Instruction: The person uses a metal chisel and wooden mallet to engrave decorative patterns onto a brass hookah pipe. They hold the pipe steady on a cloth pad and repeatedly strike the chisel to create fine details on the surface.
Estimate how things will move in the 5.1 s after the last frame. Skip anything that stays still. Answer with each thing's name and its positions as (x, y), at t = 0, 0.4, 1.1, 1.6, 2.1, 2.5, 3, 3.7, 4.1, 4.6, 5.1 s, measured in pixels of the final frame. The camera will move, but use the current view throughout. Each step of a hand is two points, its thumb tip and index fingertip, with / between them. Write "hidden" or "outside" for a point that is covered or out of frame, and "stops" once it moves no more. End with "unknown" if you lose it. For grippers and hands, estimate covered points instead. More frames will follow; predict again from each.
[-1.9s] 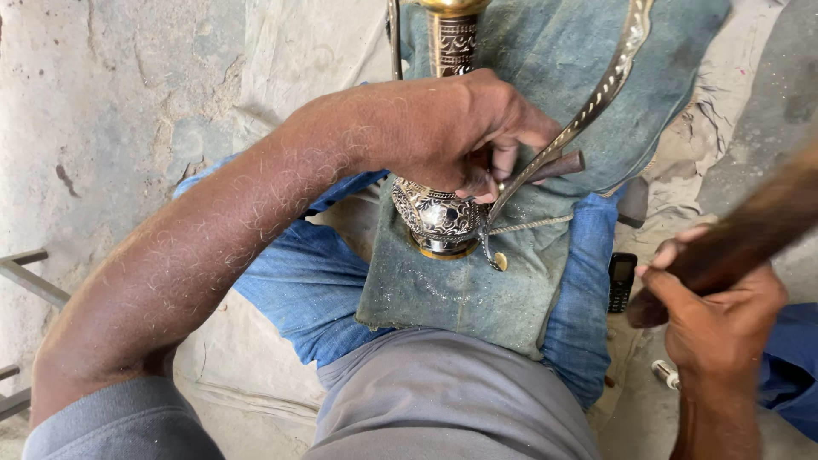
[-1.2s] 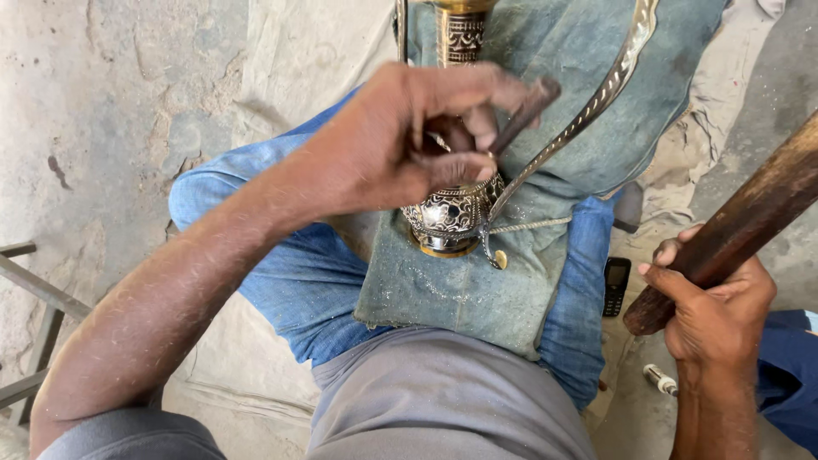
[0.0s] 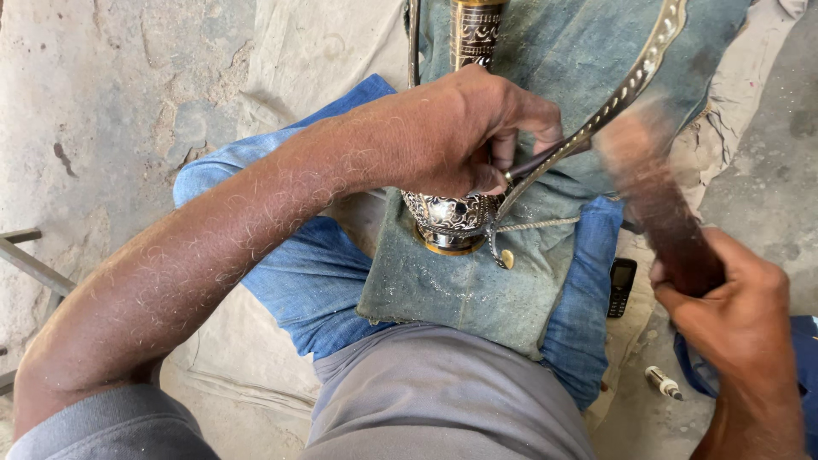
metal chisel: (537, 160) (535, 121) (481, 130) (467, 123) (462, 130) (452, 140) (516, 135) (513, 149) (528, 182) (525, 192) (512, 162)
flat wooden mallet stick: (667, 211) (764, 269) outside outside (712, 70) (718, 63) (763, 205) outside (807, 346) (793, 234) (798, 244)
left hand: (495, 184)/(548, 149) (504, 171)/(544, 108) (478, 171)/(488, 90) (473, 163)/(462, 112) (473, 169)/(459, 123) (470, 167)/(451, 117) (495, 181)/(521, 112) (504, 198)/(523, 131) (501, 213)/(523, 172) (495, 217)/(542, 177) (508, 195)/(506, 150)
right hand: (647, 279)/(651, 255) (689, 279)/(730, 259) outside outside/(810, 106) (805, 106)/outside (807, 150)/outside (763, 283)/(815, 174) (766, 350)/outside (676, 353)/(713, 337) (702, 316)/(717, 304) (687, 338)/(725, 321)

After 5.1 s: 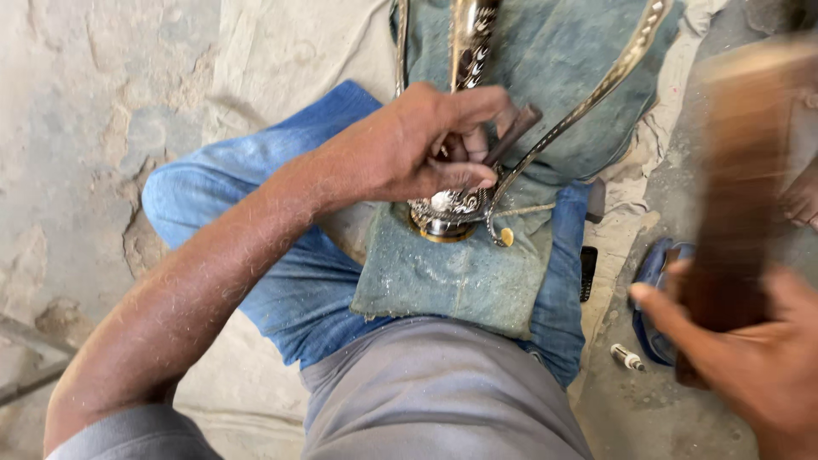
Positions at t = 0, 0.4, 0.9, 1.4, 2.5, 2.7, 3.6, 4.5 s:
metal chisel: (506, 141) (518, 150) (521, 154) (523, 161) (523, 145) (520, 145) (518, 134) (513, 128)
flat wooden mallet stick: (739, 211) (758, 230) (804, 248) (681, 261) (709, 241) outside outside (689, 224)
left hand: (503, 173)/(501, 130) (501, 190)/(499, 155) (500, 192)/(507, 155) (496, 196)/(509, 159) (505, 183)/(511, 140) (501, 183)/(507, 143) (503, 175)/(517, 120) (497, 171)/(509, 115)
right hand: (656, 301)/(685, 283) (728, 326)/(731, 315) (734, 328)/(722, 338) (702, 367)/(741, 301) (754, 305)/(782, 267) (756, 283)/(763, 295) (728, 277)/(753, 224) (748, 270)/(740, 222)

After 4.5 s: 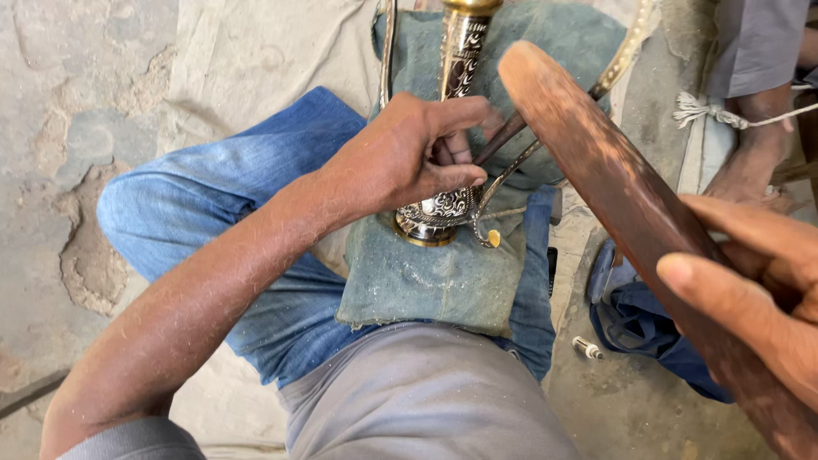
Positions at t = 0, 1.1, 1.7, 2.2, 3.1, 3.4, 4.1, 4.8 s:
engraved black and brass ewer: (456, 79) (456, 79) (430, 109) (402, 123) (491, 122) (518, 125) (568, 158) (568, 153)
metal chisel: (496, 141) (417, 112) (361, 34) (422, 50) (538, 81) (577, 85) (524, 95) (473, 105)
flat wooden mallet stick: (645, 224) (746, 364) (536, 277) (549, 249) (549, 249) (549, 249) (549, 249) (539, 286)
left hand: (482, 180)/(492, 129) (436, 163)/(419, 105) (377, 59)/(379, 59) (379, 25)/(411, 56) (540, 53)/(546, 92) (567, 71)/(578, 100) (607, 81)/(622, 114) (487, 99)/(485, 85)
right hand: (695, 261)/(683, 221) (729, 300)/(721, 268) (535, 276)/(542, 262) (480, 286)/(493, 263) (522, 242)/(539, 215) (543, 226)/(551, 201) (539, 203)/(539, 183) (507, 297)/(534, 244)

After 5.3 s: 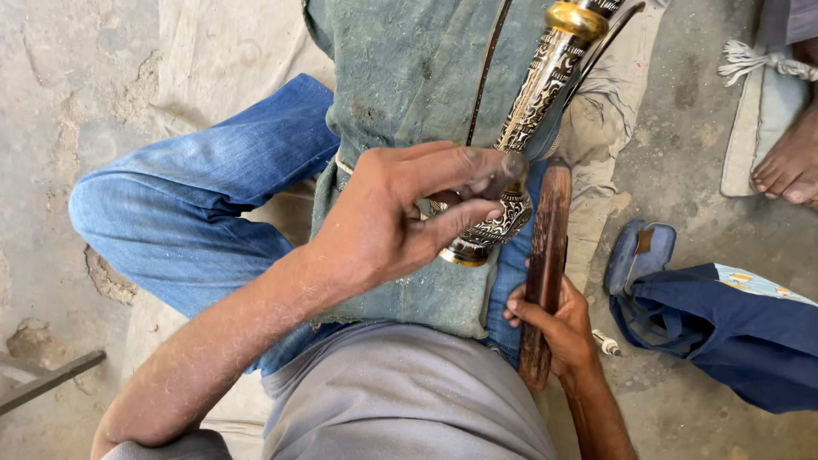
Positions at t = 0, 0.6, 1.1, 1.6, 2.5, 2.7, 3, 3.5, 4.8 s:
engraved black and brass ewer: (527, 118) (527, 118) (528, 132) (489, 114) (384, 94) (384, 73) (384, 73) (384, 73) (180, 119)
metal chisel: (496, 181) (465, 180) (424, 75) (346, 64) (255, 88) (346, 112) (410, 133) (432, 125) hidden
flat wooden mallet stick: (546, 271) (609, 256) (516, 277) (516, 277) (516, 277) (516, 277) (509, 250) (614, 204) (513, 264)
left hand: (488, 218)/(508, 172) (477, 227)/(481, 184) (439, 105)/(448, 109) (369, 83)/(369, 79) (287, 77)/(276, 61) (361, 142)/(361, 124) (408, 163)/(408, 137) (425, 163)/(441, 102) (226, 195)/(205, 95)
right hand: (513, 303)/(524, 265) (542, 285)/(558, 257) (546, 205)/(558, 179) (552, 175)/(546, 158) (454, 182)/(462, 163) (484, 216)/(485, 187) (493, 294)/(518, 229) (548, 266)/(572, 240) (433, 248)/(425, 210)

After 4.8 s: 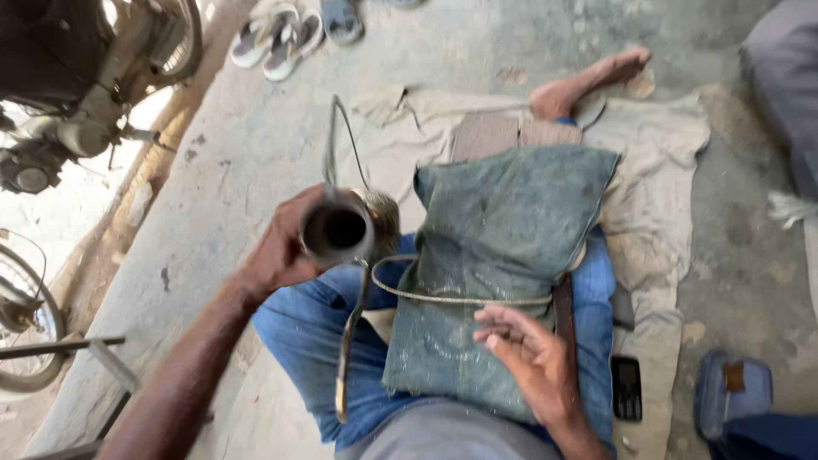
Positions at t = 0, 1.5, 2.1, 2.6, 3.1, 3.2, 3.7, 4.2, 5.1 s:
engraved black and brass ewer: (351, 227) (442, 339) (438, 342) (444, 340) (443, 347) (442, 349) stops
metal chisel: hidden hidden hidden hidden hidden hidden hidden (425, 288) (520, 301)
flat wooden mallet stick: (564, 326) (564, 326) (564, 326) (564, 326) (564, 326) (564, 326) (564, 326) (583, 361) (666, 363)
green cloth pad: (492, 268) (492, 268) (492, 268) (498, 258) (504, 249) (505, 256) stops
left hand: (363, 268)/(366, 217) (410, 414)/(446, 408) (420, 415)/(443, 399) (419, 431)/(445, 403) (427, 444)/(449, 415) (423, 445)/(447, 415) (394, 363)/(414, 347) (418, 306)/(420, 289) (505, 303)/(533, 291)
right hand: (492, 342)/(486, 311) (585, 320)/(588, 300) (587, 244)/(607, 223) unknown

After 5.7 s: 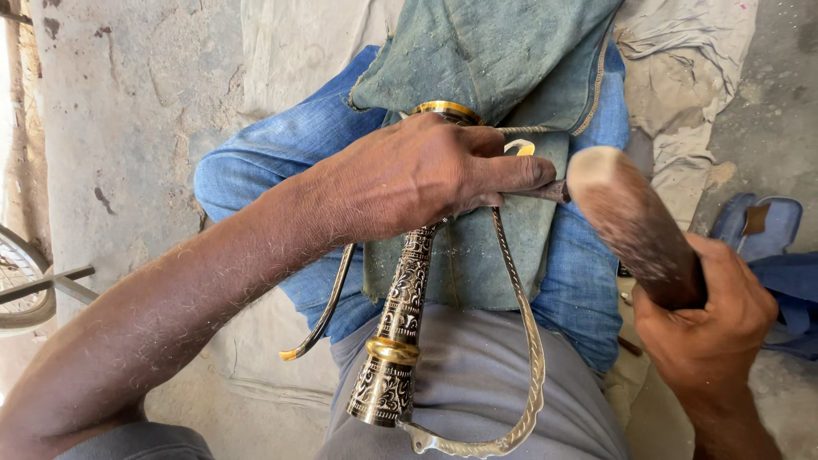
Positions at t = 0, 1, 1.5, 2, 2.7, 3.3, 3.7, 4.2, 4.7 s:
metal chisel: (530, 190) (521, 176) (518, 175) (517, 176) (517, 181) (515, 185) (510, 176) (534, 194) (403, 89)
flat wooden mallet stick: (639, 233) (748, 210) (662, 210) (710, 208) (715, 214) (710, 225) (759, 265) (731, 296) (710, 191)
left hand: (502, 189)/(562, 173) (496, 195)/(543, 157) (501, 195)/(541, 154) (499, 198)/(550, 152) (493, 202)/(552, 155) (497, 204)/(552, 165) (497, 202)/(533, 160) (505, 209)/(553, 175) (418, 134)/(402, 93)
right hand: (640, 274)/(669, 250) (667, 245)/(701, 228) (681, 257)/(708, 227) (687, 244)/(721, 230) (681, 241)/(715, 230) (674, 239)/(695, 223) (679, 248)/(704, 248) (646, 262)/(673, 247) (654, 236)/(693, 193)

